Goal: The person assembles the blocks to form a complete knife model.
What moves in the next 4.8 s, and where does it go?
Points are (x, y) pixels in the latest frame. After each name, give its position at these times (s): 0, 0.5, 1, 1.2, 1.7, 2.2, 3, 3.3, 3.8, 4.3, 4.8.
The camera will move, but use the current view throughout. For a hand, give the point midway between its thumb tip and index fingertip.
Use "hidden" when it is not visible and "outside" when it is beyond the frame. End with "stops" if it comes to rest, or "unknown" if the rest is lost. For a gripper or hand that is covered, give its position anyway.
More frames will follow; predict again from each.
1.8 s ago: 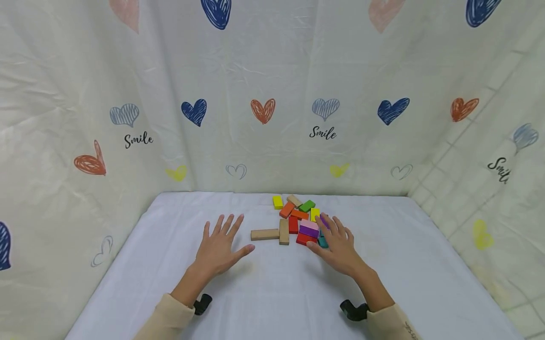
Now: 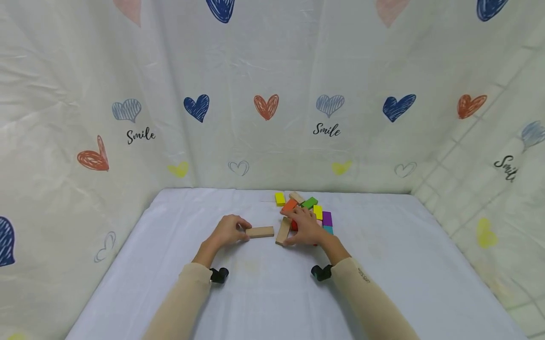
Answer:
long natural wooden block: (284, 230) (280, 240) (283, 242) (283, 243) (287, 246) (286, 238) stops
right hand: (288, 228) (289, 239) (296, 245) (296, 246) (300, 249) (299, 241) stops

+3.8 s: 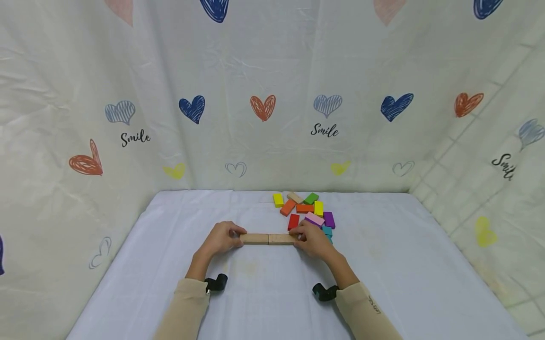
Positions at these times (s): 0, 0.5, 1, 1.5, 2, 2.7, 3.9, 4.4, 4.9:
purple block: (330, 219) (330, 219) (330, 219) (330, 219) (330, 219) (337, 219) (340, 237) (321, 253) (311, 253)
right hand: (298, 240) (299, 241) (297, 240) (331, 219) (341, 218) (342, 219) (353, 239) (333, 255) (323, 254)

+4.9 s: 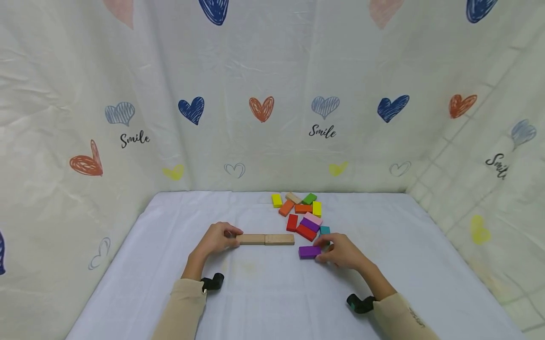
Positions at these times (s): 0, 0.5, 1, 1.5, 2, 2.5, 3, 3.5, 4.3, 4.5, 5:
purple block: (310, 252) (311, 243) (310, 241) (307, 240) stops
red block: (307, 232) (307, 232) (305, 229) (303, 229) (302, 229) (301, 227) (301, 227) (301, 227) (301, 227) (300, 227) (299, 222)
right hand: (321, 253) (323, 245) (322, 243) (320, 242) (318, 241) (317, 241) (317, 240) (317, 241) (316, 224) (308, 225) (298, 225)

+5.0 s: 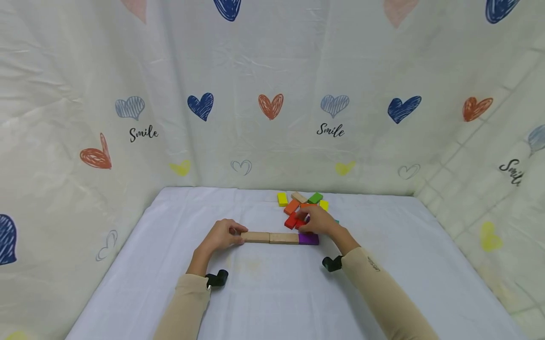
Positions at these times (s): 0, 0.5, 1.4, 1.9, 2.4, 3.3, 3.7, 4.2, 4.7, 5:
red block: (304, 222) (317, 218) (331, 235) (334, 242) (334, 242) (331, 239) stops
right hand: (303, 224) (324, 215) (341, 236) (345, 243) (344, 243) (340, 240) (339, 241) (338, 241) (338, 241) (341, 230)

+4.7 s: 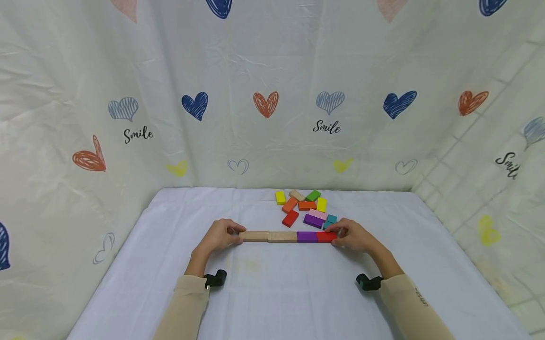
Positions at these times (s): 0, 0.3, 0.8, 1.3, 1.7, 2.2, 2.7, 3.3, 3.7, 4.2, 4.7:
yellow block: (321, 205) (321, 205) (321, 205) (322, 205) (325, 209) (330, 207) (339, 208) (346, 218) (349, 227) (348, 234) (347, 236)
right hand: (336, 238) (339, 227) (333, 203) (330, 206) (331, 208) (338, 208) (347, 208) (354, 218) (357, 227) (355, 236) (354, 238)

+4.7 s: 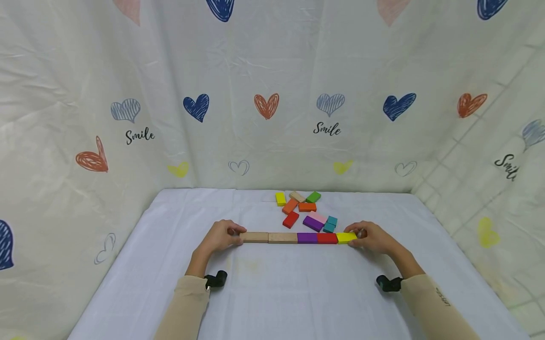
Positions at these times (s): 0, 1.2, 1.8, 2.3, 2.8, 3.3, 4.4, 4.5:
right hand: (354, 239) (353, 239) (346, 224) (329, 217) (327, 218) (326, 213) (334, 223) (332, 226)

